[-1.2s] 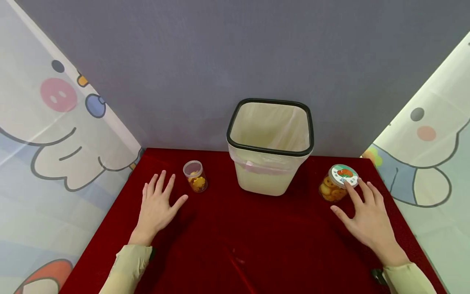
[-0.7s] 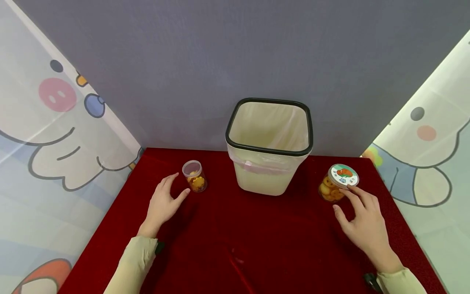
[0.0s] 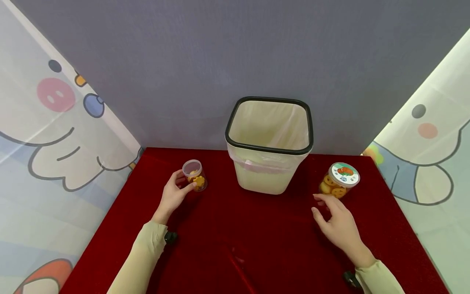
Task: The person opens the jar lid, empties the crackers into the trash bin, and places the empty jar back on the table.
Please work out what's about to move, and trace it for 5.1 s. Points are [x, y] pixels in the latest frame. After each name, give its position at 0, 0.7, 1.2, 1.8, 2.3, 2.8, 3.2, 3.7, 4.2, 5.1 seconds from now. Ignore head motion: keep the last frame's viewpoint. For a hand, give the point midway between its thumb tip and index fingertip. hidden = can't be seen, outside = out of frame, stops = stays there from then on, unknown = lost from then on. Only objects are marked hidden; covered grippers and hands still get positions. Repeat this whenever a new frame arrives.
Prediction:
small clear cracker jar: [195, 178] [196, 178] [202, 185] [222, 197] [243, 211] [254, 217] stops
translucent round plastic lid: [192, 167] [192, 168] [198, 172] [219, 186] [243, 201] [254, 207] [257, 209] stops
left hand: [187, 178] [191, 177] [198, 182] [220, 196] [243, 211] [255, 218] [257, 219] stops
right hand: [317, 207] [303, 209] [299, 209] [292, 212] [286, 214] [276, 212] [267, 211] [263, 216] stops

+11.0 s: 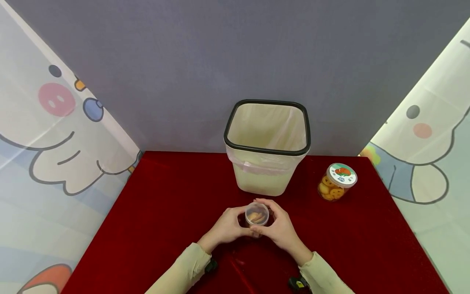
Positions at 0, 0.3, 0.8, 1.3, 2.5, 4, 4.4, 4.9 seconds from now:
right hand: [253, 218] [254, 217] [257, 217] [262, 216] [270, 221] [258, 219] [255, 219] [253, 219]

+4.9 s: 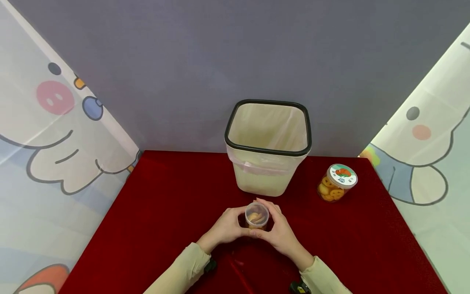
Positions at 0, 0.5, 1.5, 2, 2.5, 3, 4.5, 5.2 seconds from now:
right hand: [254, 220] [251, 218] [258, 217] [263, 217] [266, 217] [267, 221] [252, 217] [261, 218]

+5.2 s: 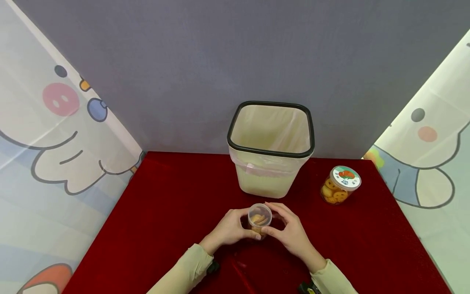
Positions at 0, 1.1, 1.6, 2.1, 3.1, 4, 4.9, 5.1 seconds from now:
translucent round plastic lid: [259, 215] [260, 215] [260, 215] [260, 215] [260, 215] [273, 211] [290, 211] [294, 212]
right hand: [264, 219] [271, 221] [259, 219] [255, 218] [255, 218] [269, 214] [288, 214] [291, 214]

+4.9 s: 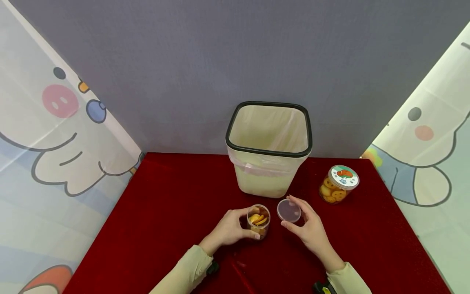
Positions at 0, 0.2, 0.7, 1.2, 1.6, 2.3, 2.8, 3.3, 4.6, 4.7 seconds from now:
translucent round plastic lid: [289, 211] [292, 211] [295, 214] [296, 218] stops
right hand: [287, 213] [290, 214] [293, 216] [293, 221] [293, 221] [294, 220] [296, 217] [302, 207] [311, 149] [310, 147]

